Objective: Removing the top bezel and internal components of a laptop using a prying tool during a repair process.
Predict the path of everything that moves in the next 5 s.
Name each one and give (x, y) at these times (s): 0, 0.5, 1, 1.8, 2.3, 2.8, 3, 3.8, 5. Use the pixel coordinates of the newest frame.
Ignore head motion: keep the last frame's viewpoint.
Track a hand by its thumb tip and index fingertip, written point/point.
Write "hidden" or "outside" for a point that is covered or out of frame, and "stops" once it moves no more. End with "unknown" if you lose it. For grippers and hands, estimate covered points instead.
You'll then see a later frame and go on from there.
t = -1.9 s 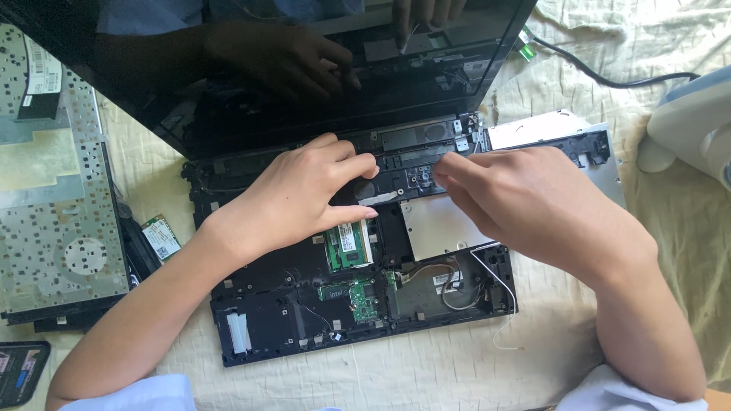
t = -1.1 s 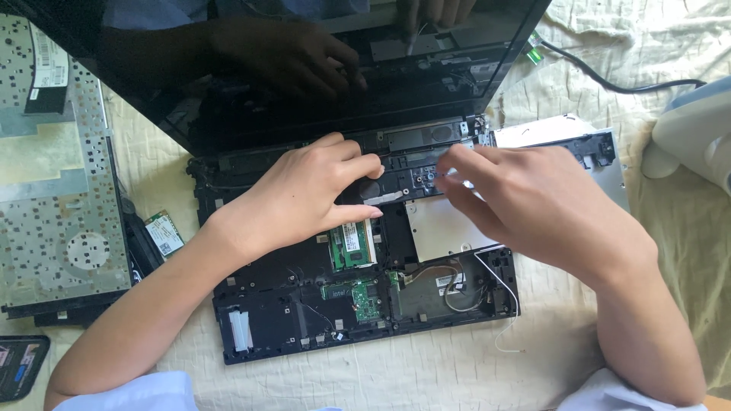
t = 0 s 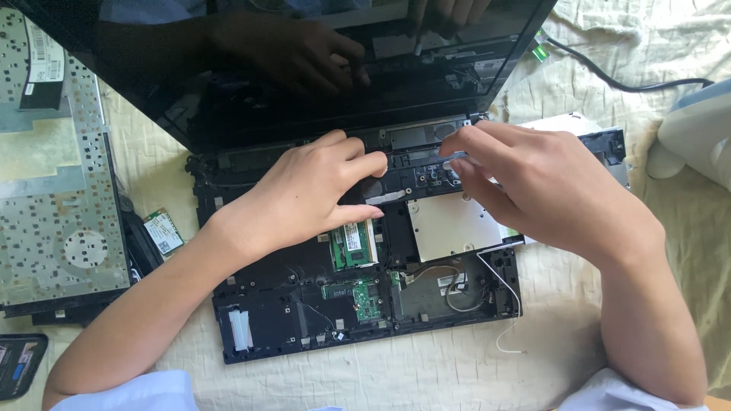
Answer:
right hand: (467, 168)/(456, 151) (470, 165)/(458, 152) (472, 167)/(457, 150) (470, 168)/(459, 157) (469, 167)/(458, 159) (466, 169)/(461, 160) (451, 160)/(460, 146) (455, 166)/(463, 149) (458, 163)/(459, 154)

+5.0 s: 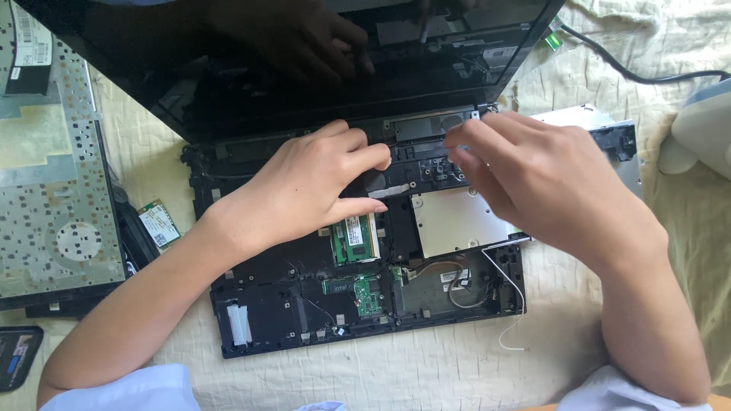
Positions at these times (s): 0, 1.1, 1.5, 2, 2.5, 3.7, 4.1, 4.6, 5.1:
small blue and white prying tool: (461, 147) (470, 143) (476, 143) (477, 139) (476, 145) (470, 153) (486, 162) (487, 164) (475, 164)
right hand: (462, 154)/(463, 145) (470, 157)/(471, 142) (475, 154)/(482, 150) (462, 154)/(467, 129) (473, 152)/(463, 131) (476, 163)/(465, 142) (490, 176)/(473, 154) (487, 177)/(474, 152) (476, 175)/(471, 162)

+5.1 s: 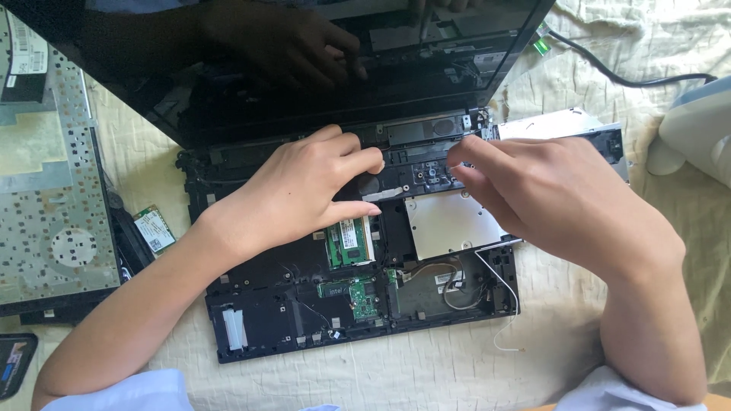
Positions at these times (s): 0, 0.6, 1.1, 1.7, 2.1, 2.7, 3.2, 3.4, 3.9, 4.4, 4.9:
small blue and white prying tool: (467, 166) (465, 170) (463, 169) (459, 160) (458, 167) (461, 169) (464, 165) (472, 158) (484, 148) stops
right hand: (468, 177)/(463, 163) (479, 190)/(461, 168) (478, 185)/(463, 167) (464, 167)/(459, 151) (466, 176)/(458, 159) (473, 178)/(466, 160) (472, 176)/(470, 164) (488, 167)/(477, 157) (495, 161)/(493, 152) (493, 158)/(492, 147) (484, 157)/(482, 137)

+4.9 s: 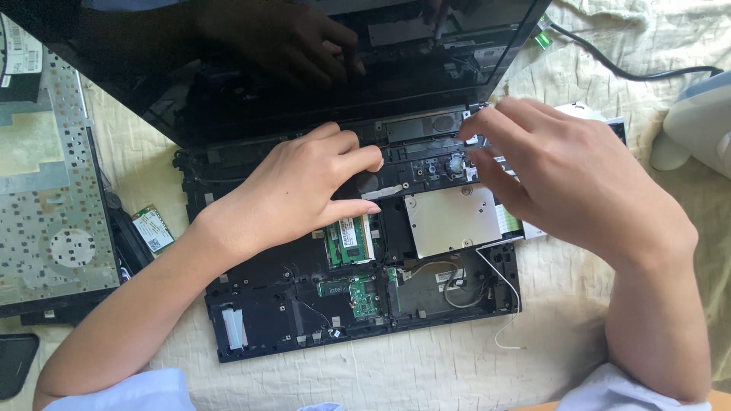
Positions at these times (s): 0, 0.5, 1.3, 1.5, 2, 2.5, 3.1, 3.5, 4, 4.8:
small blue and white prying tool: (481, 142) (480, 143) (480, 144) (481, 142) (487, 138) (481, 139) (474, 139) (473, 134) (482, 133) (492, 122)
right hand: (483, 155)/(480, 135) (484, 156)/(482, 140) (493, 158)/(473, 134) (489, 154)/(488, 140) (491, 144)/(491, 142) (484, 143)/(485, 140) (472, 151)/(481, 139) (477, 142)/(478, 130) (481, 149)/(472, 122) (487, 142)/(489, 129)

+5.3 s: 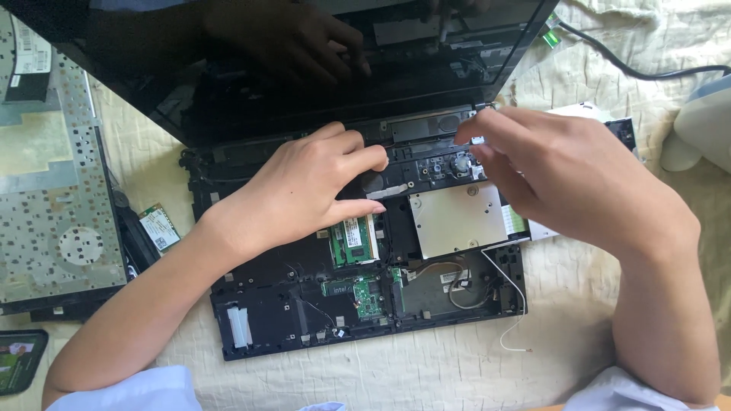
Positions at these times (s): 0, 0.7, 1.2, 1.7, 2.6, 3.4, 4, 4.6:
long black plastic bezel strip: (471, 163) (468, 160) (463, 165) (457, 165) (349, 185) (349, 185) (349, 185) (368, 153)
small blue and white prying tool: (479, 140) (489, 150) (470, 177) (462, 166) (486, 149) (459, 146) (447, 143) (466, 152)
left hand: (373, 204)/(373, 164) (371, 201)/(370, 162) (369, 201)/(368, 161) (368, 199)/(368, 161) outside outside (303, 200)/(303, 153) (333, 168)/(330, 126)
right hand: (498, 161)/(474, 141) (491, 158)/(463, 120) (464, 186)/(436, 149) (443, 170)/(440, 153) (469, 158)/(449, 134) (439, 153)/(421, 134) (428, 150)/(411, 130) (444, 159)/(434, 147)

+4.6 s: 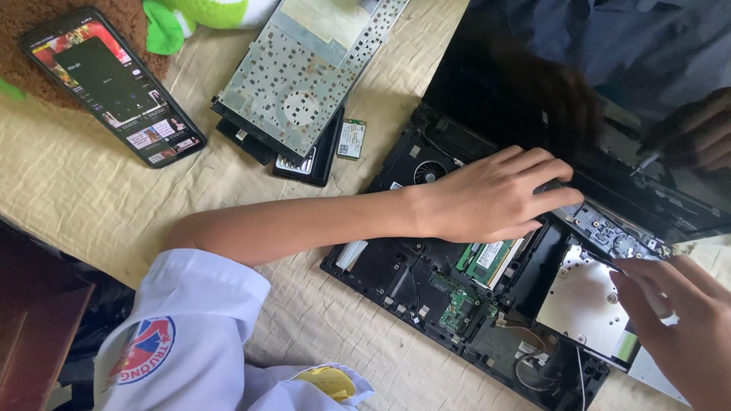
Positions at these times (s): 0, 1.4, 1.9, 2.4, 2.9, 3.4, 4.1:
long black plastic bezel strip: (630, 245) (645, 227) (643, 224) (696, 190) outside outside outside
small blue and white prying tool: (656, 299) hidden hidden (711, 305) (661, 270) (629, 252) (629, 255)
left hand: (532, 217)/(574, 190) (556, 203)/(561, 203) (535, 221)/(561, 219) (552, 197)/(575, 188) (545, 204)/(566, 189) (543, 195)/(557, 190) (541, 195)/(553, 192)

